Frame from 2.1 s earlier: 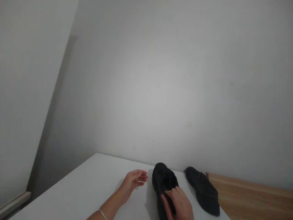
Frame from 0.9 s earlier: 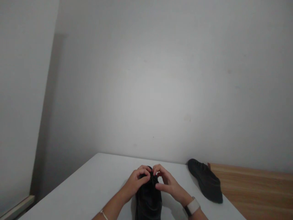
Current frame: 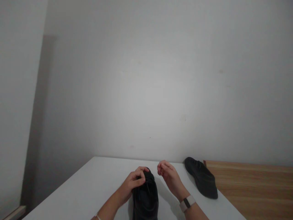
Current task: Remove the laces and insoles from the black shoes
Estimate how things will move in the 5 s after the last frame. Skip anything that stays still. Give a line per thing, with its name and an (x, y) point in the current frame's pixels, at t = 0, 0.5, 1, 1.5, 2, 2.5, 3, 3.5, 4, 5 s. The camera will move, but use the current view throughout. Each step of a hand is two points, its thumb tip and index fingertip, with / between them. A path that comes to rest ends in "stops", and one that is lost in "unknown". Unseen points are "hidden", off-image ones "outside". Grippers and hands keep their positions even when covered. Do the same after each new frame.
black shoelace: (148, 183) (145, 181) (146, 182) (147, 180) (147, 181) (147, 179) (152, 174) (152, 179) (151, 177) (153, 173)
left hand: (144, 179)/(143, 185) (142, 173)/(140, 177) (144, 177)/(141, 180) (143, 177)/(140, 180) (142, 175)/(138, 179) (143, 179)/(140, 181) (135, 165)/(135, 170) (141, 173)/(137, 181) (142, 175)/(139, 178) (139, 168)/(136, 175)
right hand: (162, 165)/(160, 169) (154, 179)/(155, 180) (153, 174)/(155, 177) (154, 177)/(155, 179) (155, 177)/(156, 179) (156, 178)/(157, 179) (163, 165)/(161, 167) (155, 178)/(155, 179) (154, 175)/(155, 177) (157, 171)/(159, 176)

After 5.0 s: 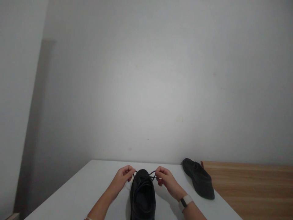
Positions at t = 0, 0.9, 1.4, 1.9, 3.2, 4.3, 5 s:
left hand: (137, 171)/(134, 177) (129, 164)/(128, 171) (140, 178)/(137, 180) (139, 174)/(137, 177) (137, 171)/(133, 178) (126, 163)/(126, 175) (140, 177)/(137, 180)
right hand: (154, 173)/(157, 177) (162, 166)/(160, 169) (152, 176)/(152, 178) (151, 174)/(153, 178) (155, 171)/(158, 177) (165, 162)/(164, 174) (150, 175)/(151, 178)

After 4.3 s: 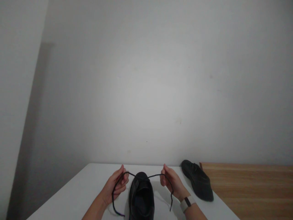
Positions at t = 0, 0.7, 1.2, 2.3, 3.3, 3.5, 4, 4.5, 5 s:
black shoelace: (149, 177) (148, 180) (149, 174) (138, 172) (146, 165) (147, 173) (135, 158) (105, 178) (68, 208)
left hand: (125, 165)/(124, 178) (139, 180)/(136, 183) (139, 179)/(136, 180) (130, 169)/(131, 171) (125, 163)/(127, 168) (119, 160)/(120, 168) (131, 148)/(133, 150) (108, 163)/(106, 172) (84, 199)/(73, 207)
right hand: (164, 164)/(163, 177) (148, 178)/(150, 180) (149, 178)/(150, 179) (150, 182)/(151, 183) unknown

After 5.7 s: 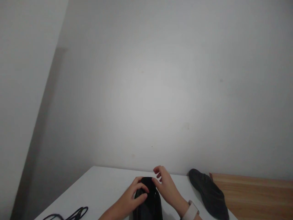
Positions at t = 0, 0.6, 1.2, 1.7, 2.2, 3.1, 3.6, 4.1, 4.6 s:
black shoe: (148, 202) (147, 212) (147, 214) (148, 213) (147, 209) (145, 210) (145, 205) (145, 206) (144, 211)
left hand: (148, 196)/(150, 194) (142, 185)/(148, 186) (143, 186)/(149, 187) (143, 186)/(150, 187) (143, 186)/(149, 188) (143, 186)/(149, 186) (143, 186)/(149, 187) (143, 186)/(149, 188) (142, 187)/(148, 191)
right hand: (155, 180)/(153, 175) outside outside unknown

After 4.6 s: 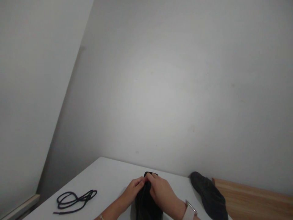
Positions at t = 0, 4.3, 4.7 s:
black shoe: (147, 200) (93, 168) (94, 168)
black shoe: (210, 196) (210, 196) (202, 194)
left hand: (147, 180)/(151, 184) (99, 164)/(100, 161) (134, 180)/(135, 179)
right hand: (154, 187)/(146, 183) (215, 204)/(214, 192) (196, 187)/(197, 183)

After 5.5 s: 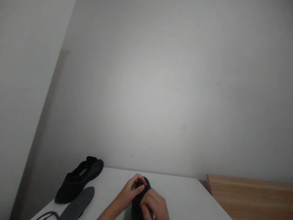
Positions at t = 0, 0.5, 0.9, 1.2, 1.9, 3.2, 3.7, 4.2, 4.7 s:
black shoe: (141, 199) (142, 204) (142, 204) (142, 207) (143, 205) stops
black shoelace: hidden (146, 190) (145, 190) (145, 191) (146, 188) (152, 186) (143, 193) (143, 192) (143, 190)
left hand: (145, 187)/(146, 185) (144, 196)/(143, 195) (144, 190)/(143, 193) (145, 190)/(143, 193) (144, 191)/(143, 192) (143, 191)/(143, 193) (139, 181)/(135, 194) (142, 185)/(138, 190) (141, 180)/(137, 187)

